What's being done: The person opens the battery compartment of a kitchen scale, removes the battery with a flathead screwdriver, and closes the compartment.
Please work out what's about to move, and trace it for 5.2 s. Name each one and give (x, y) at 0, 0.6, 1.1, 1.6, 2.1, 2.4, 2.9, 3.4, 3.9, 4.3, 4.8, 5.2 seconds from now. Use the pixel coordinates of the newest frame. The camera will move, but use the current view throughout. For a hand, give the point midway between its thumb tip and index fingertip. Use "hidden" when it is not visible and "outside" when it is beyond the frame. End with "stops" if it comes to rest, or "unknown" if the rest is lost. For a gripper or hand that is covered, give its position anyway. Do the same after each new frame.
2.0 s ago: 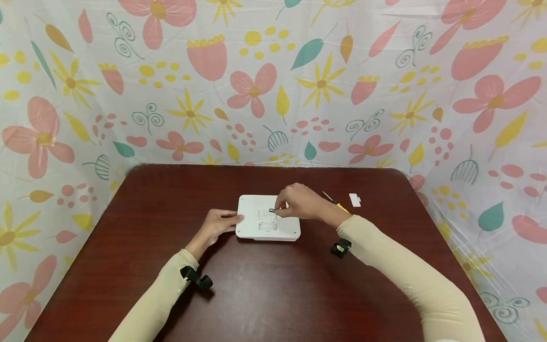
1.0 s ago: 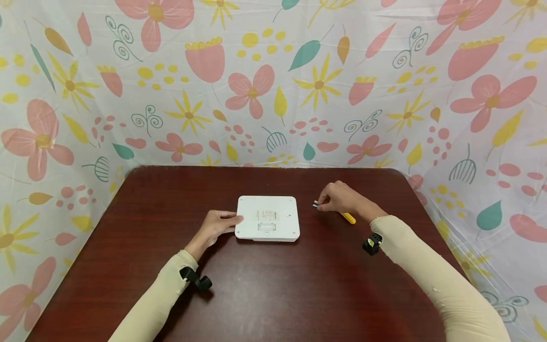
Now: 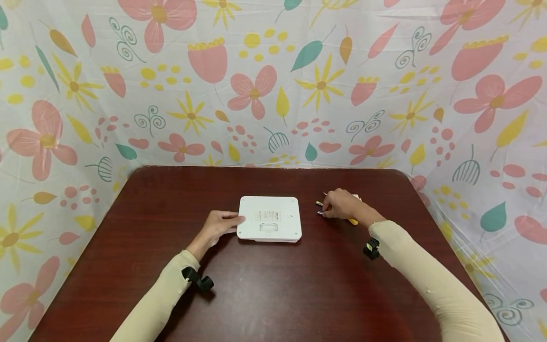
white battery compartment cover: (356, 198) (356, 198) (356, 198) (356, 198) (356, 200) (356, 201) (356, 201) (358, 196) (353, 195) (343, 195) (329, 197) (305, 199)
right hand: (332, 214) (333, 214) (335, 211) (365, 198) (374, 196) (370, 199) (370, 200) (371, 192) (367, 194) (356, 192) (340, 197) (317, 203)

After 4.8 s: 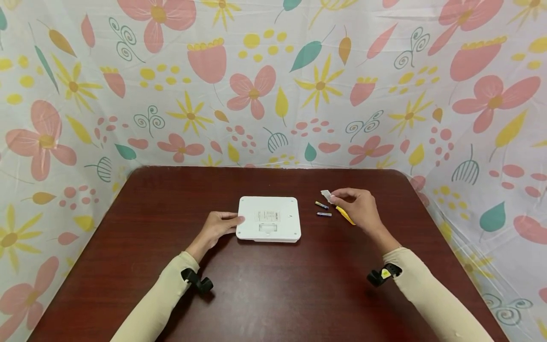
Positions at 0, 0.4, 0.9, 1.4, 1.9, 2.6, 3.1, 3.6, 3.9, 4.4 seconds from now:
white battery compartment cover: (328, 197) (304, 199) (281, 214) (267, 227) stops
right hand: (339, 197) (316, 203) (292, 217) (284, 230) (281, 233) stops

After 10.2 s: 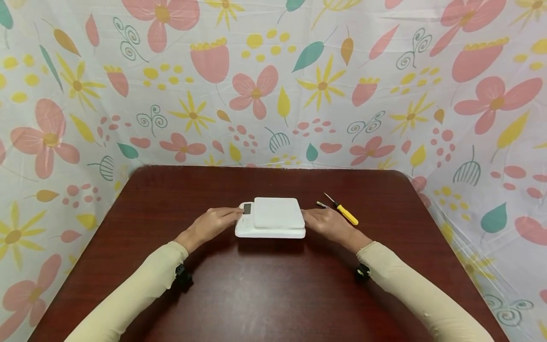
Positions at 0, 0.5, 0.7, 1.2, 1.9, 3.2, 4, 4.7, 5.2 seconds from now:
white kitchen scale: (270, 219) (271, 223) (271, 224) (270, 226) (269, 229) stops
right hand: (309, 217) (312, 220) (312, 220) (310, 222) (310, 225) (316, 231) (306, 250) (308, 250) (310, 242)

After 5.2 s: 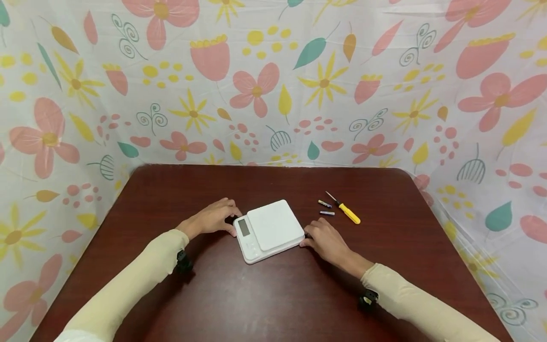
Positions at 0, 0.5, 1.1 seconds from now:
left hand: (249, 227) (246, 244) (252, 256)
right hand: (312, 241) (309, 224) (298, 211)

